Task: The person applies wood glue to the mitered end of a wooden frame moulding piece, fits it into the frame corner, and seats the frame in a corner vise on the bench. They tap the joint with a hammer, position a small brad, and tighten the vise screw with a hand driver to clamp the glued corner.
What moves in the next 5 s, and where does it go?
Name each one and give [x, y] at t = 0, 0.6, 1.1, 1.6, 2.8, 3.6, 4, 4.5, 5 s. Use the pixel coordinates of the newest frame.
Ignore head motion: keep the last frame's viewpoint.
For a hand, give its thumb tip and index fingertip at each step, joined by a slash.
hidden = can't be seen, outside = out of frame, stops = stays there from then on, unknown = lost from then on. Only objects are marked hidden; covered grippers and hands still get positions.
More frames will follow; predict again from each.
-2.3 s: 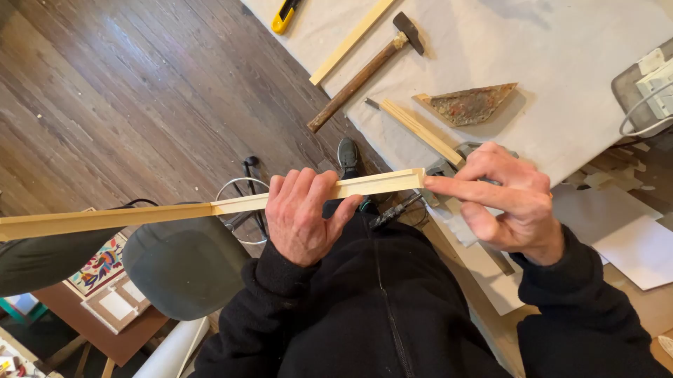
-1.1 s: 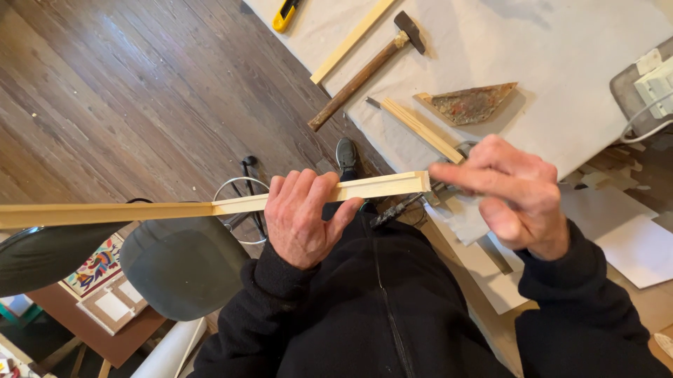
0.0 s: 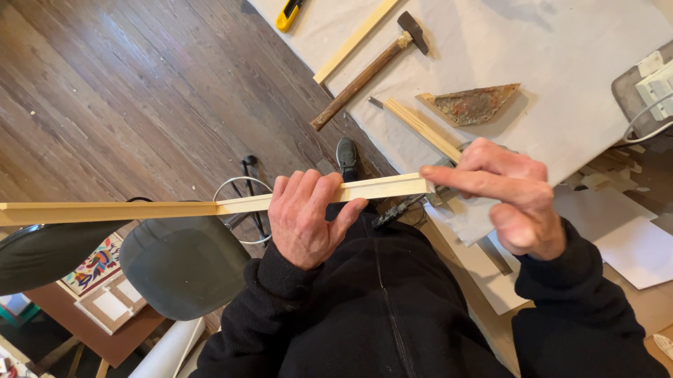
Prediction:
L-shaped wooden frame half: [219, 208] [218, 206] [217, 204] [216, 206] [310, 228] [285, 210] [269, 216] [264, 218] [260, 221]
left hand: [366, 200]/[339, 181] [365, 198]/[338, 180] [366, 199]/[340, 180] [365, 199]/[339, 183] [118, 296]/[172, 286] [361, 193]/[391, 159] [350, 208]/[384, 175] [351, 212]/[384, 179] [350, 215]/[383, 180]
right hand: [486, 203]/[434, 168] [497, 208]/[441, 171] [542, 247]/[450, 189] [515, 222]/[444, 179] [417, 173]/[426, 78] [403, 186]/[446, 99] [448, 188]/[436, 166] [453, 187]/[432, 173] [447, 189]/[426, 172]

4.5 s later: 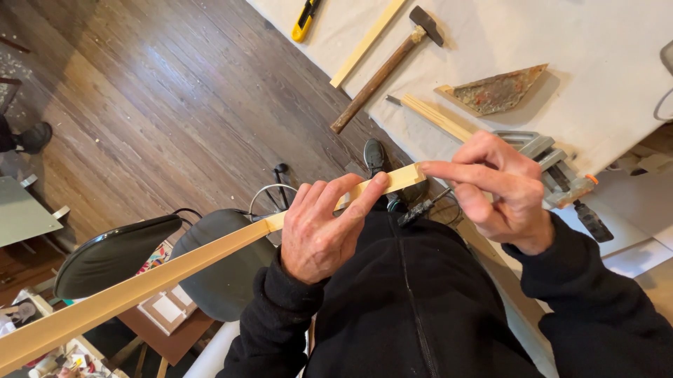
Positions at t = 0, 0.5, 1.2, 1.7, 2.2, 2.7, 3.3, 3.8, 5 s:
L-shaped wooden frame half: [269, 224] [265, 226] [263, 228] [263, 229] [263, 227] [262, 228] [260, 230] [260, 229] [425, 118]
left hand: [357, 211]/[382, 174] [355, 213]/[381, 175] [355, 213]/[379, 177] [355, 215]/[377, 178] [357, 212]/[378, 175] [352, 214]/[375, 174] [353, 215]/[374, 178] [352, 218]/[374, 179] [442, 219]/[478, 202]
right hand: [457, 176]/[433, 164] [451, 178]/[426, 163] [463, 184]/[429, 170] [470, 185]/[433, 168] [471, 203]/[427, 172] [473, 208]/[424, 175] [470, 203]/[424, 175] [472, 193]/[423, 164] [442, 152]/[437, 110]

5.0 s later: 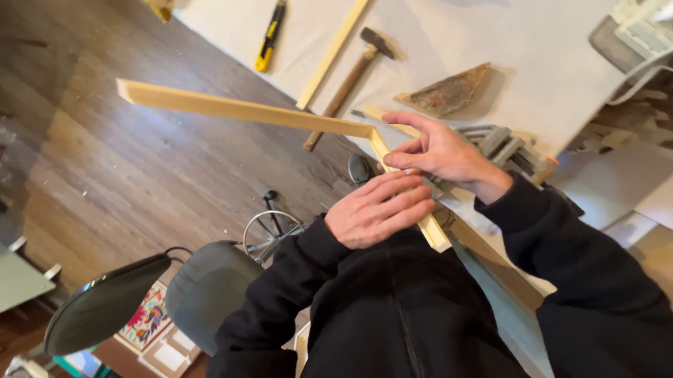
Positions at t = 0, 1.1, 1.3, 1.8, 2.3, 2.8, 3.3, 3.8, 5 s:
L-shaped wooden frame half: [370, 132] [563, 97] [561, 94] [523, 88] stops
L-shaped wooden frame half: [333, 53] [333, 53] [359, 24] [302, 59] [178, 196] [201, 245] [203, 259] stops
white glue bottle with brown nozzle: hidden hidden hidden outside outside outside [331, 12] [339, 32] [342, 35]
left hand: [403, 221]/[429, 199] [352, 65]/[346, 42] [350, 59]/[346, 34] [295, 68]/[297, 43] [231, 147]/[225, 128] [265, 183]/[246, 178] [276, 193]/[253, 187] [283, 194]/[260, 188] [285, 197]/[261, 192]
right hand: [392, 160]/[383, 123] [541, 123]/[584, 110] [536, 119]/[581, 105] [451, 26]/[463, 15] outside outside outside outside outside

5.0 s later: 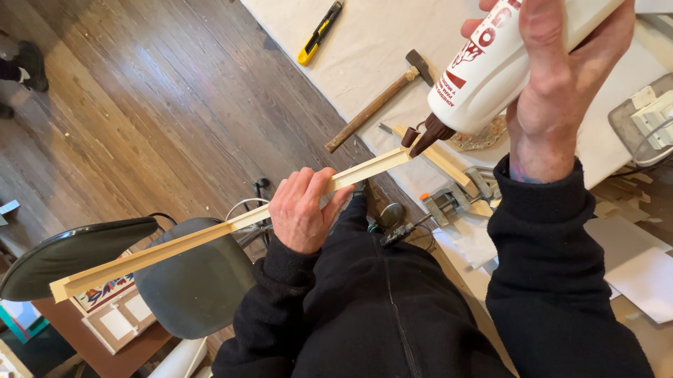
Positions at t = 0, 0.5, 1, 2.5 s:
L-shaped wooden frame half: [229, 226] [230, 226] [233, 229] [327, 191]
white glue bottle with brown nozzle: [509, 58] [507, 58] [498, 46] [357, 68]
left hand: [351, 189]/[330, 176] [352, 189]/[330, 178] [356, 191]/[336, 178] [430, 193]/[427, 186]
right hand: [530, 15]/outside [524, 17]/outside [524, 17]/outside [371, 35]/[387, 8]

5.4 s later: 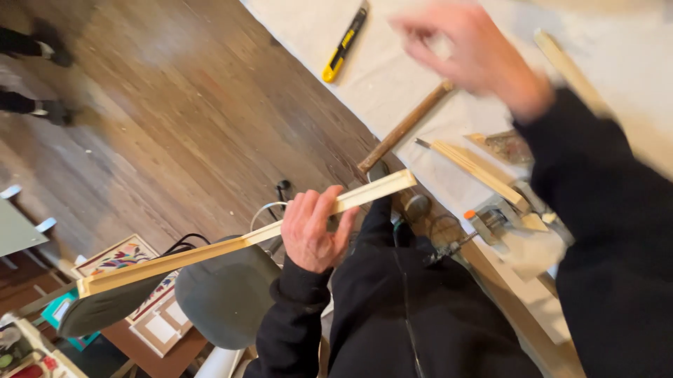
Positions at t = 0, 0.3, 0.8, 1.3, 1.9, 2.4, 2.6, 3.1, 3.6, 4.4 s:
L-shaped wooden frame half: [246, 240] [277, 266] [327, 293] [322, 299] stops
left hand: [351, 204]/[336, 187] [396, 242]/[380, 218] [446, 272]/[433, 244] [448, 279]/[434, 249] [453, 285]/[436, 253] stops
right hand: [408, 44]/[399, 27] [517, 229]/[497, 219] [560, 287]/[546, 278] [574, 289]/[558, 271] [575, 285]/[558, 272] [580, 286]/[559, 275] [577, 287]/[556, 276] [583, 287]/[558, 277] [587, 290]/[559, 278] [601, 320]/[558, 278]

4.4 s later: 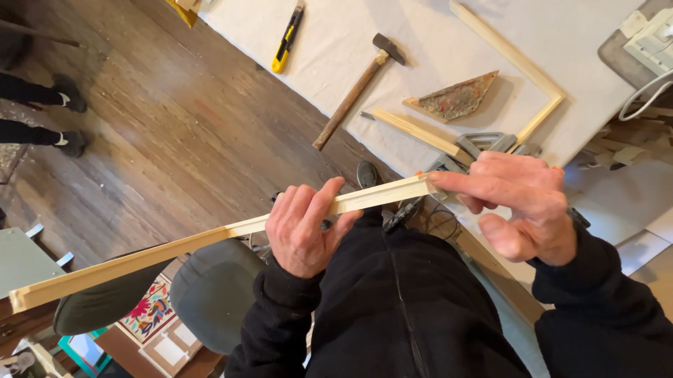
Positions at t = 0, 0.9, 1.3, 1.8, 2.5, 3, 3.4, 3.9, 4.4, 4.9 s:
L-shaped wooden frame half: [228, 231] [225, 228] [228, 227] [254, 211] [310, 223] [293, 217] [274, 222] [272, 227] stops
left hand: [362, 209]/[338, 177] [358, 207]/[332, 176] [356, 207]/[332, 176] [206, 226]/[246, 201] [100, 248]/[152, 228] [371, 204]/[391, 168] [356, 221]/[385, 179] [357, 228]/[385, 183] stops
right hand: [487, 212]/[438, 175] [485, 193]/[445, 163] [494, 213]/[452, 171] [462, 134]/[463, 87] [412, 184]/[442, 98] [390, 194]/[432, 121] [437, 194]/[437, 161] [449, 194]/[430, 177] [449, 193]/[428, 175] [459, 195]/[436, 180]

